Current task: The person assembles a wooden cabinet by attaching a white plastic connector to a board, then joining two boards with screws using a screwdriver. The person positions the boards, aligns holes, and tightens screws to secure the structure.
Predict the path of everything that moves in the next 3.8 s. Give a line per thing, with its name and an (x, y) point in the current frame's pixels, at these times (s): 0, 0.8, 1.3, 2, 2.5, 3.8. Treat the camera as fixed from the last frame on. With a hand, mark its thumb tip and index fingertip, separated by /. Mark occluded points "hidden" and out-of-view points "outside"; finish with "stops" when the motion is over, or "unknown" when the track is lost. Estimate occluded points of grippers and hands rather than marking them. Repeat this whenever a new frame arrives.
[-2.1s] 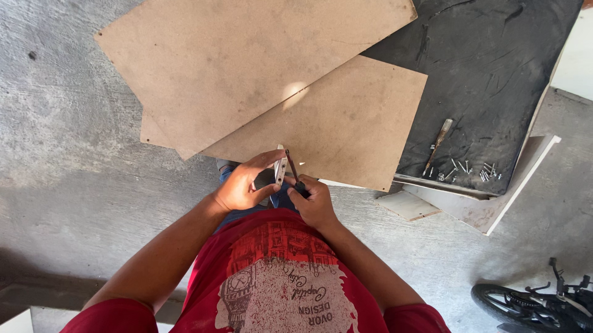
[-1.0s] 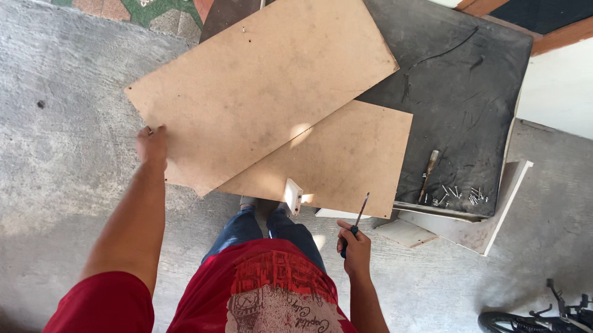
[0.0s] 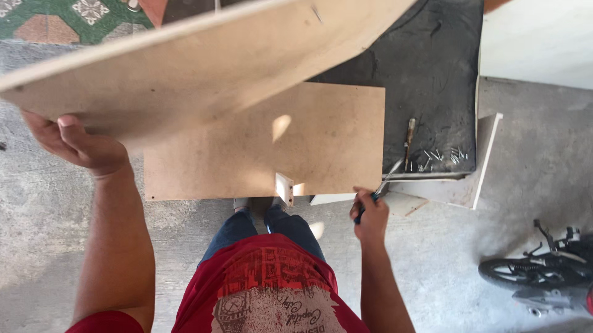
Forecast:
blue-handled screwdriver: (376, 193) (396, 113) (390, 105) (411, 189) (407, 212) (394, 231)
large rectangular board, white on one face: (204, 65) (253, 107) (255, 108) (258, 159) (282, 170) (309, 176)
left hand: (65, 119)/(73, 119) (91, 154)/(88, 128) (99, 154)/(76, 148) (179, 211)/(183, 184) (183, 219)/(183, 188) (194, 227)/(193, 190)
right hand: (361, 193)/(356, 190) (396, 88)/(370, 99) (380, 84)/(376, 88) (391, 176)/(389, 178) (388, 203)/(384, 200) (378, 219)/(376, 220)

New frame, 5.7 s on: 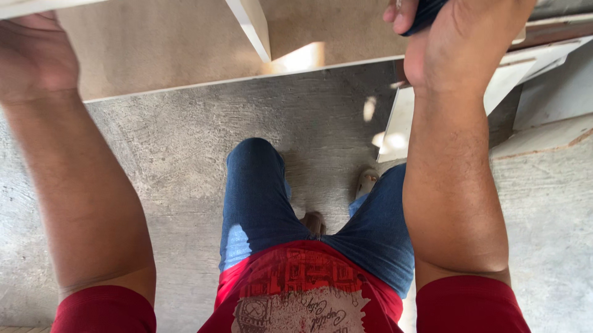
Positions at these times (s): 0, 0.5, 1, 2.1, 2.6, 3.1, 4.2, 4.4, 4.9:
blue-handled screwdriver: (426, 13) (386, 22) (351, 30) outside outside outside outside outside (468, 24)
large rectangular board, white on one face: (28, 5) hidden hidden outside outside outside outside outside outside

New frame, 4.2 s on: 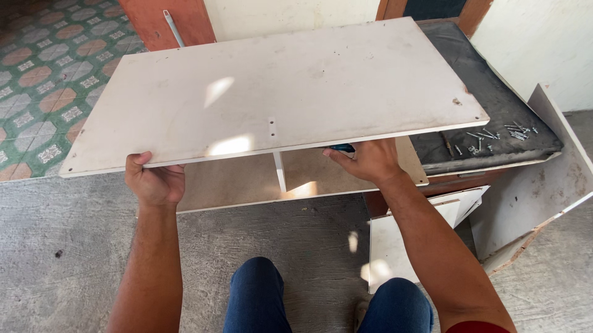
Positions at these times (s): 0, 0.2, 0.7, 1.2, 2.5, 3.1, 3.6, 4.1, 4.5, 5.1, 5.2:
blue-handled screwdriver: (341, 148) (345, 145) (390, 177) (430, 118) (417, 137) (420, 143) (464, 210) (445, 217) (423, 230) (374, 233) (376, 231)
large rectangular board, white on one face: (271, 91) (272, 88) (257, 90) (257, 96) (272, 135) (276, 143) (270, 143) (286, 138) (289, 138) (299, 137) (296, 139)
stained white side panel with two large holes: (394, 245) (394, 245) (394, 245) (394, 245) (394, 245) (394, 245) (394, 245) (394, 245) (394, 245) (423, 210) (424, 211)
left hand: (145, 152)/(157, 126) (146, 154)/(157, 127) (145, 161)/(154, 138) (149, 159)/(157, 139) (231, 165)/(246, 162) (239, 161)/(248, 159) (237, 160)/(244, 158) (239, 162)/(245, 160) (227, 165)/(234, 168) (227, 171)/(236, 174) (228, 171)/(236, 173)
right hand: (324, 157)/(341, 133) (329, 155)/(347, 130) (372, 166)/(367, 170) (402, 112)/(402, 130) (391, 131)/(391, 150) (408, 139)/(401, 158) (445, 200)/(439, 199) (429, 209)/(422, 208) (420, 235)/(418, 231) (380, 237)/(382, 229) (379, 236)/(385, 233)

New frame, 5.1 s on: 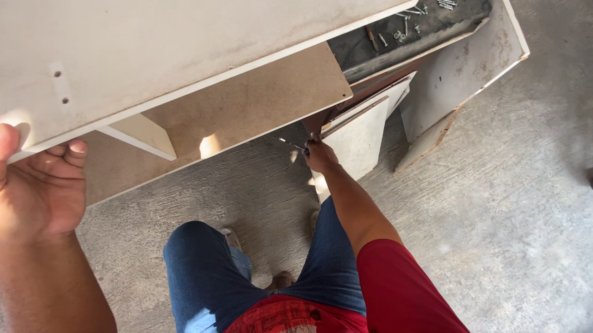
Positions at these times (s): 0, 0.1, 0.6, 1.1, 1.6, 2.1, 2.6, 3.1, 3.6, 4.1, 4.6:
blue-handled screwdriver: (300, 149) (302, 147) (328, 154) (358, 168) (392, 171) (410, 182) (501, 211) outside outside hidden hidden
large rectangular board, white on one face: (148, 46) (145, 51) (99, 45) (67, 31) (38, 30) (57, 35) (55, 36) (32, 14) outside outside outside
stained white side panel with two large holes: (355, 146) (358, 147) (360, 172) (373, 187) (356, 210) (357, 228) (404, 255) (538, 163) (575, 89) hidden hidden
left hand: (18, 142)/(43, 141) (20, 140)/(46, 140) (16, 132)/(34, 130) outside/(10, 125) outside/(1, 118) outside/(3, 111) outside outside outside outside outside
right hand: (307, 152)/(308, 143) (306, 151)/(312, 147) (325, 167)/(342, 150) (347, 171)/(355, 177) (381, 179)/(384, 187) (394, 187)/(392, 195) (466, 213)/(467, 223) outside outside outside unknown

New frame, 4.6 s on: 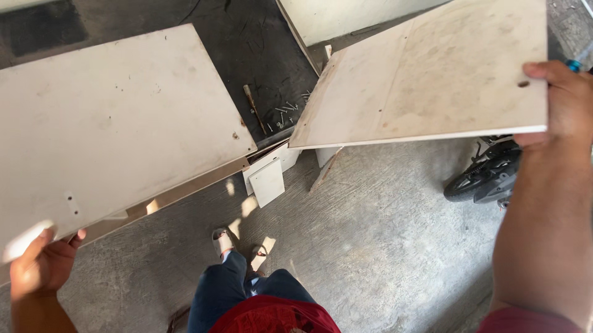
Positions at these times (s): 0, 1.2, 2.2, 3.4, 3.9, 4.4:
blue-handled screwdriver: (576, 64) (427, 14) outside (419, 4) outside outside
large rectangular board, white on one face: (102, 134) (116, 147) (106, 147) (108, 149) (112, 152) (112, 154)
stained white side panel with two large holes: (422, 83) (359, 35) (346, 49) (353, 57) (360, 33) (344, 45)
left hand: (46, 237)/(50, 223) (72, 233)/(57, 226) (65, 230)/(50, 214) (64, 238)/(75, 229) stops
right hand: (526, 66)/(515, 60) (405, 38)/(406, 41) (380, 14)/(400, 20) (399, 12)/(406, 19) outside outside

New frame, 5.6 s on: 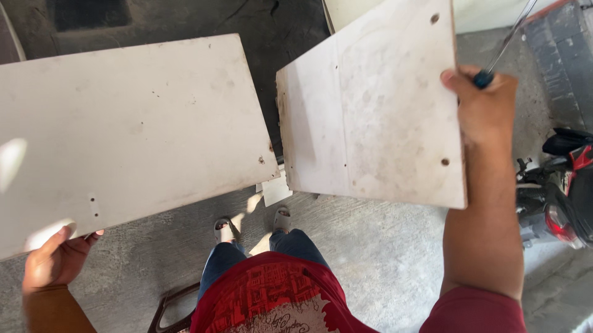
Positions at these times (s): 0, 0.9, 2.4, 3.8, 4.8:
blue-handled screwdriver: (493, 65) outside hidden (312, 53) (315, 48)
large rectangular board, white on one face: (125, 134) (133, 133) (121, 145) (108, 148) (125, 149)
stained white side panel with two large holes: (369, 111) (454, 129) (321, 123) (285, 108) (301, 102)
left hand: (66, 226)/(76, 214) (66, 218)/(75, 202) (75, 232)/(83, 218) (84, 229)/(86, 218) (272, 181)/(279, 185)
right hand: (447, 75)/(447, 73) (583, 144)/(591, 132) (351, 50)/(355, 66) (283, 62)/(289, 54) (293, 62)/(298, 54)

